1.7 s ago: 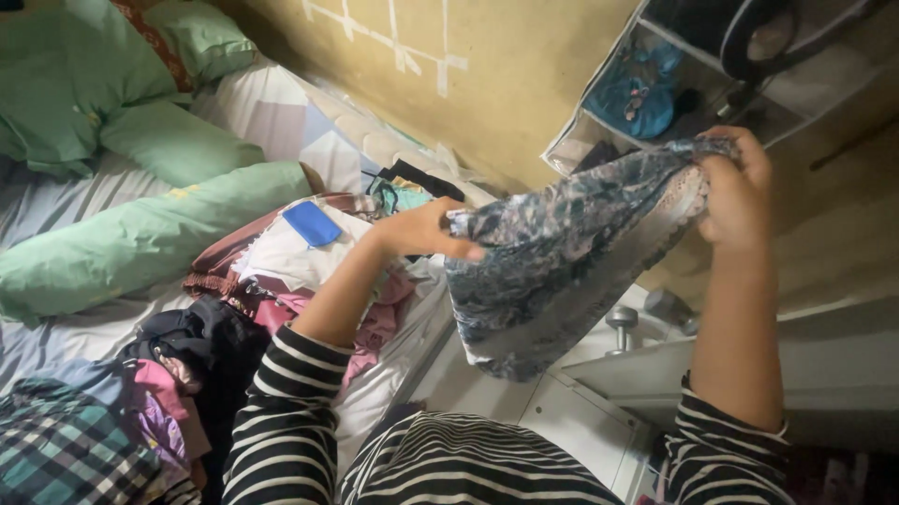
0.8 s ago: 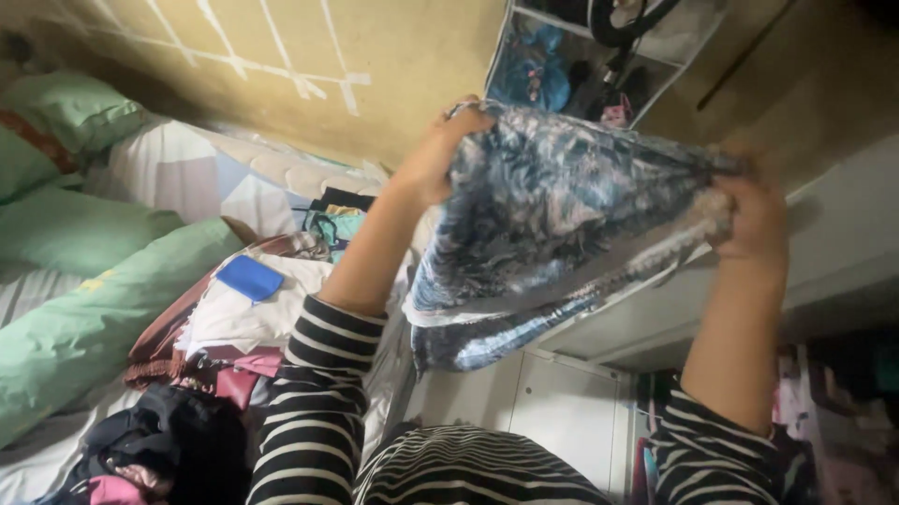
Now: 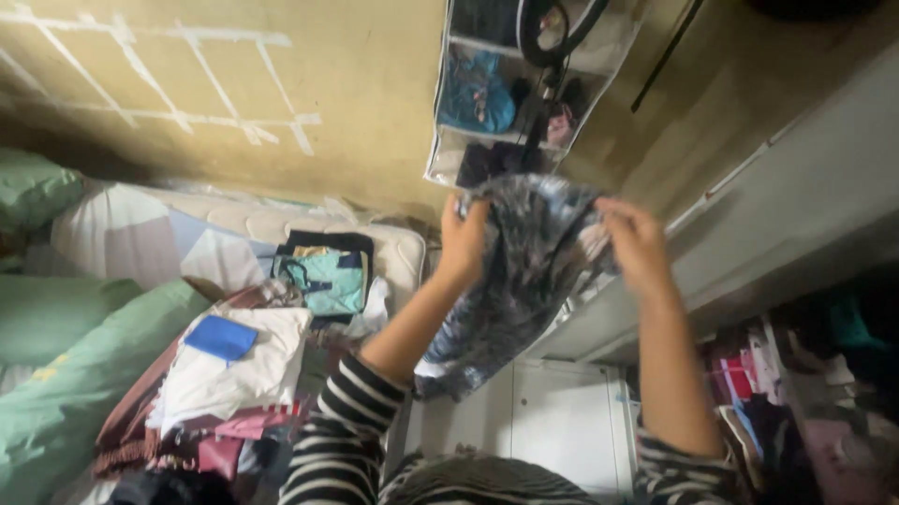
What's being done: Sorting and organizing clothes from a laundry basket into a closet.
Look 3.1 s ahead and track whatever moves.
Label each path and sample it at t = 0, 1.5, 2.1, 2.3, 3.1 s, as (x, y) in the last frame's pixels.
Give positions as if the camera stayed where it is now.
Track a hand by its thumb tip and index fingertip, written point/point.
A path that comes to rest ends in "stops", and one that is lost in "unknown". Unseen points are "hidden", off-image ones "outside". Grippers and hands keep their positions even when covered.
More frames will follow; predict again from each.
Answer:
blue floral garment: (517, 267) (517, 262) (508, 243) (501, 236) (468, 200)
left hand: (482, 201)/(480, 192) (499, 196)/(504, 150) (456, 310)/(474, 282) (459, 322)/(464, 307) (412, 338)/(409, 331)
right hand: (609, 215)/(597, 205) (564, 220)/(567, 172) (547, 175)/(541, 150) (541, 161)/(537, 140) (483, 144)/(471, 122)

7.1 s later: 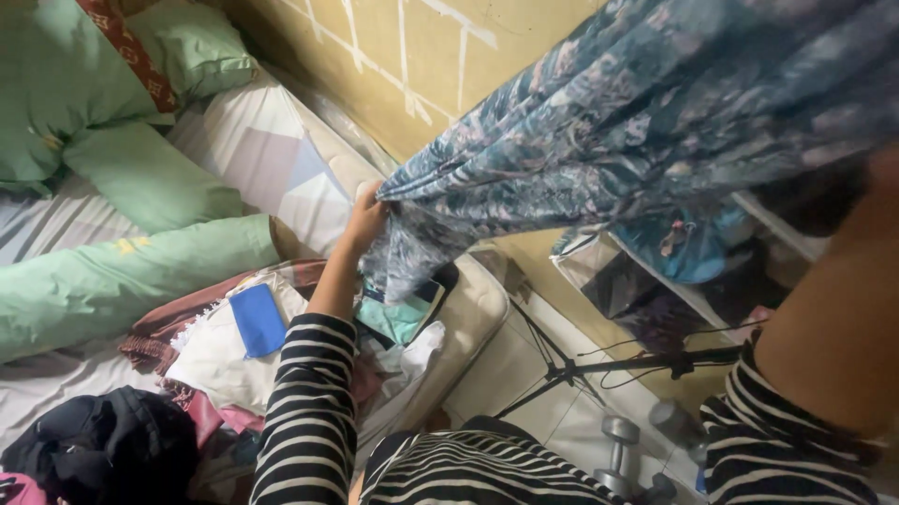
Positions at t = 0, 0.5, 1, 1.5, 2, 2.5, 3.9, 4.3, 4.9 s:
blue floral garment: (632, 126) (612, 100) (575, 141) (550, 197) (498, 255) (476, 275) (432, 223) (442, 304) (469, 290)
left hand: (392, 201)/(402, 196) (331, 139)/(340, 120) (330, 191)/(334, 188) (421, 221)/(437, 147) (458, 225)/(470, 172) (448, 248)/(466, 203) (377, 69)/(416, 70) (378, 219)/(431, 237) (454, 279)/(460, 281)

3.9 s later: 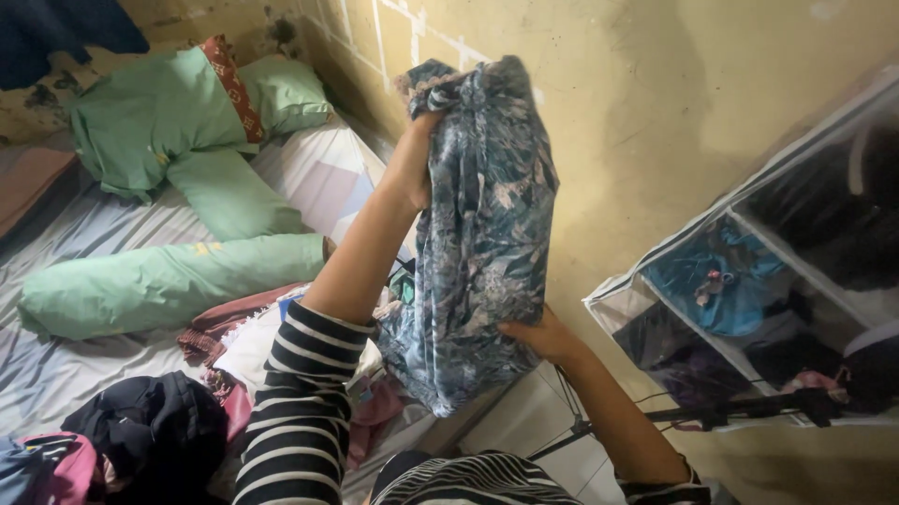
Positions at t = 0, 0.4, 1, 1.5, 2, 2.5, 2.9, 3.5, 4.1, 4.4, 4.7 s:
blue floral garment: (478, 238) (479, 316) (505, 305) (511, 301) (544, 301) (534, 292) (514, 279) (518, 255) (516, 274) (525, 274) (531, 284)
left hand: (448, 106)/(478, 109) (429, 236)/(474, 259) (492, 292)/(498, 296) (505, 254)/(515, 236) (535, 232)/(540, 235) (512, 227)/(511, 232) (493, 265)/(504, 230) (511, 206)/(513, 196) (486, 238)/(474, 222) (495, 231)/(453, 180) (484, 255)/(504, 226)
right hand: (499, 329)/(502, 291) (517, 288)/(506, 272) (560, 272)/(533, 269) (561, 277)/(565, 251) (587, 297)/(582, 263) (591, 264)/(586, 252) (563, 246)/(557, 235) (573, 235)/(577, 222) (565, 235)/(606, 196) (579, 235)/(601, 193) (589, 262)/(608, 217)

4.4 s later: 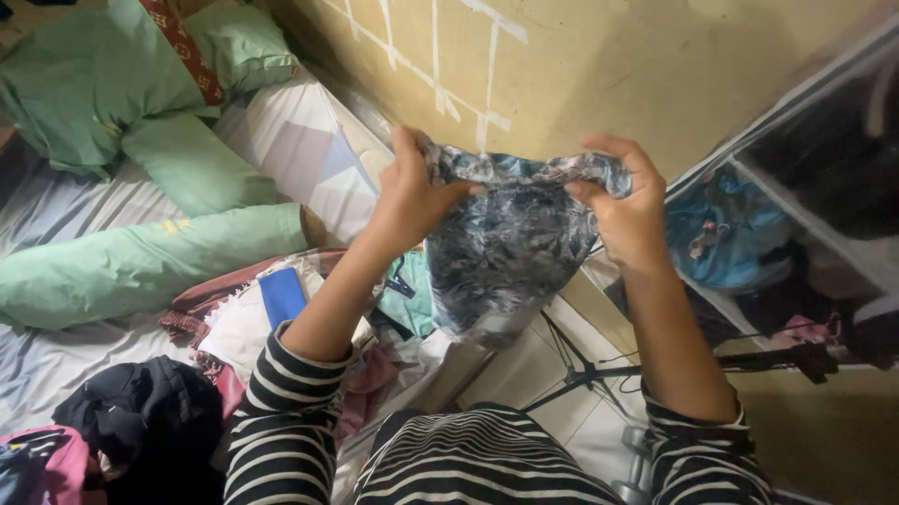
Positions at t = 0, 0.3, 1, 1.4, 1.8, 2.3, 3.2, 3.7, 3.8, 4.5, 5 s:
blue floral garment: (508, 236) (515, 249) (445, 370) (426, 308) (440, 253) (440, 282) (445, 300) (448, 299) (448, 300) (447, 302) (439, 274)
left hand: (474, 191)/(424, 135) (462, 220)/(481, 187) (379, 321)/(379, 311) (410, 234)/(407, 213) (427, 218)/(426, 204) (426, 333)/(425, 325) (420, 325)/(415, 318) (433, 271)/(425, 272) (432, 270)/(426, 272) (430, 287)/(418, 288) (423, 263)/(424, 266)
right hand: (566, 190)/(590, 141) (577, 220)/(598, 169) (530, 319)/(538, 279) (498, 240)/(492, 221) (484, 226)/(483, 214) (474, 333)/(470, 324) (475, 343)/(479, 333) (469, 273)/(482, 266) (468, 271)/(475, 268) (462, 280)/(464, 274) (461, 271)/(464, 261)

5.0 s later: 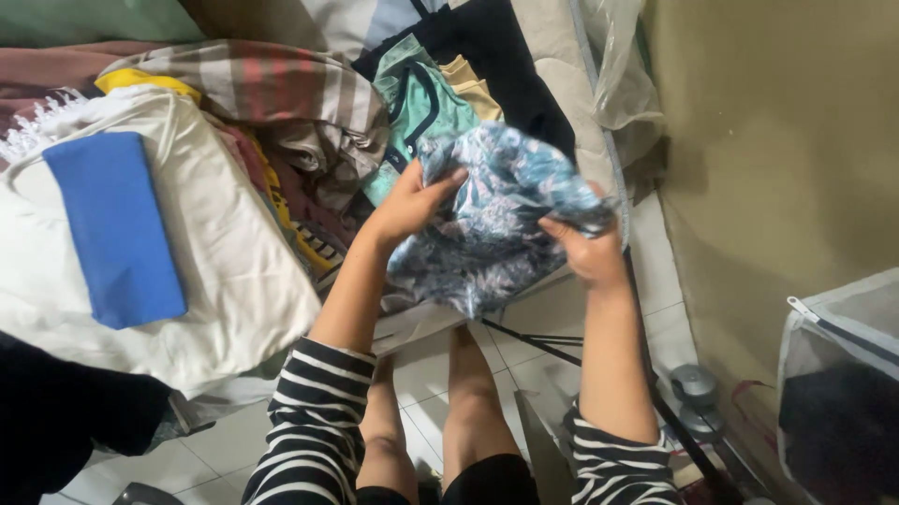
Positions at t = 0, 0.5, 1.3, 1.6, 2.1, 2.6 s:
blue floral garment: (494, 213) (490, 147) (469, 202) (467, 182) (460, 187) (459, 218)
left hand: (468, 175)/(470, 174) (418, 229)/(422, 181) (401, 206)/(393, 167) (435, 185)/(394, 163) (437, 227)/(440, 225) (423, 235)/(430, 220)
right hand: (543, 223)/(558, 200) (547, 264)/(558, 224) (516, 208)/(525, 194) (506, 168)/(556, 140) (498, 219)/(506, 215) (498, 271)/(496, 258)

